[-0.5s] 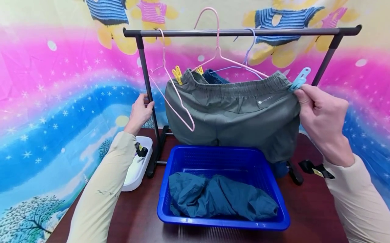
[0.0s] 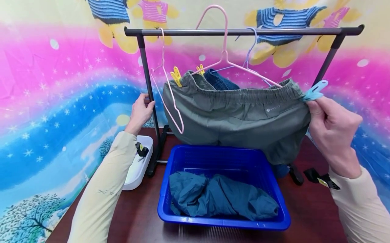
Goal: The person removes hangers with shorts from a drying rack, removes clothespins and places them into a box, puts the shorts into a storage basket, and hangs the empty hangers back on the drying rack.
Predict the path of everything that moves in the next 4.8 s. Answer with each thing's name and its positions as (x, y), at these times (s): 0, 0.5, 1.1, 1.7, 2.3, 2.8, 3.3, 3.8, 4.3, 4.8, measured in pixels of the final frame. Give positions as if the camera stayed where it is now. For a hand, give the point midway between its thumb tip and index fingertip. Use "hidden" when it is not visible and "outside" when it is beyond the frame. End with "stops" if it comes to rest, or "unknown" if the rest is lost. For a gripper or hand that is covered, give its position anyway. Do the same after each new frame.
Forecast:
olive green shorts: (232, 123) (230, 131) (223, 141) (219, 147) (217, 152) (217, 156) (218, 158) (217, 162) stops
pink wire hanger: (219, 71) (217, 85) (211, 106) (210, 114) (211, 120) (210, 123) (210, 120) (211, 126) (213, 129) (211, 132)
yellow clothespin: (175, 87) (171, 99) (165, 122) (163, 130) (162, 139) (164, 143) (163, 142) (164, 148) (166, 150) (166, 153)
light blue clothespin: (302, 94) (303, 108) (290, 120) (287, 125) (285, 127) (284, 128) (280, 132) (279, 136) stops
left hand: (154, 98) (151, 103) (152, 116) (152, 125) (154, 135) (163, 147) (167, 147) (166, 146) (167, 149) (166, 152)

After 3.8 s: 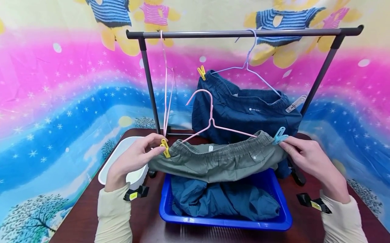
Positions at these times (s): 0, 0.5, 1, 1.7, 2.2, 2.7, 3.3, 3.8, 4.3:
pink wire hanger: (211, 126) (214, 130) (212, 133) (211, 134) (209, 141) (210, 141) stops
yellow clothespin: (165, 148) (167, 151) (167, 153) (165, 154) (159, 151) (154, 143) (147, 136) (141, 134) (137, 135)
left hand: (168, 147) (168, 150) (168, 152) (164, 152) (156, 150) (153, 143) (147, 135) (140, 135) (137, 135)

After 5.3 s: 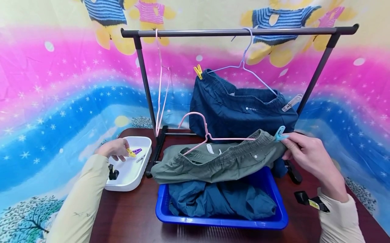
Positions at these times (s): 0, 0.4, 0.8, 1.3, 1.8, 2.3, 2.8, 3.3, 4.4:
olive green shorts: (216, 163) (216, 163) (216, 163) (216, 163) (216, 163) (216, 163) (216, 163) (216, 163) (225, 165)
yellow clothespin: (131, 153) (130, 156) (126, 162) stops
left hand: (130, 153) (128, 157) (127, 151) (133, 140) (130, 131) (122, 126) (129, 121) (154, 131) (226, 139)

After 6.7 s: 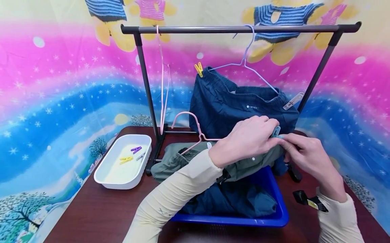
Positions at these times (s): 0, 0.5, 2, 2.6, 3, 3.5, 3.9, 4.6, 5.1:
olive green shorts: (233, 169) (232, 169) (226, 167) (226, 172) (231, 171) (222, 166) (218, 164) stops
pink wire hanger: (202, 138) (202, 138) (201, 135) (201, 135) (199, 130) (202, 134) (202, 137) stops
light blue clothespin: (277, 132) (274, 132) (266, 135) (261, 140) (251, 147) (219, 151) (202, 150) (175, 148) (154, 144)
left hand: (281, 136) (279, 137) (266, 138) (262, 142) (249, 150) (215, 154) (196, 152) (172, 150) (152, 146)

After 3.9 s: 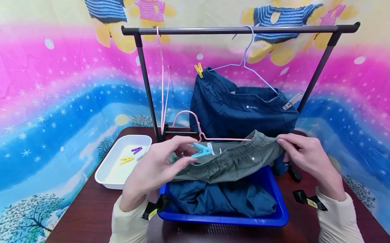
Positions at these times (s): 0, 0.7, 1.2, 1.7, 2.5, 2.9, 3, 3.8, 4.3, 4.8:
light blue clothespin: (202, 150) (174, 148) (154, 144) (138, 142) (133, 151) (131, 156) (130, 159) (135, 167) stops
left hand: (197, 152) (173, 151) (152, 147) (137, 142) (133, 151) (131, 157) (130, 157) (132, 153) (136, 145) (152, 143)

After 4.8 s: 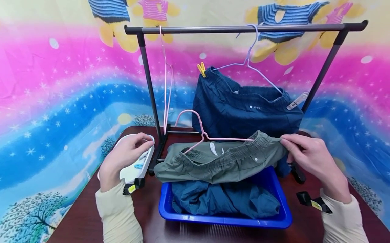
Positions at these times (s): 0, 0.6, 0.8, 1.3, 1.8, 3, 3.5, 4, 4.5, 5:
olive green shorts: (219, 163) (219, 162) (219, 163) (220, 163) (220, 163) (224, 165) (225, 166) (225, 162) (225, 157) (225, 162)
pink wire hanger: (205, 138) (205, 138) (205, 138) (205, 138) (205, 138) (201, 142) (198, 143) (195, 141) (193, 137) (194, 137)
left hand: (155, 143) (171, 146) (178, 151) (181, 161) (184, 159) (197, 151) (194, 152) (188, 149) stops
right hand: (284, 144) (283, 144) (284, 144) (284, 144) (283, 144) (280, 148) (282, 147) (288, 144) (293, 139) (287, 148)

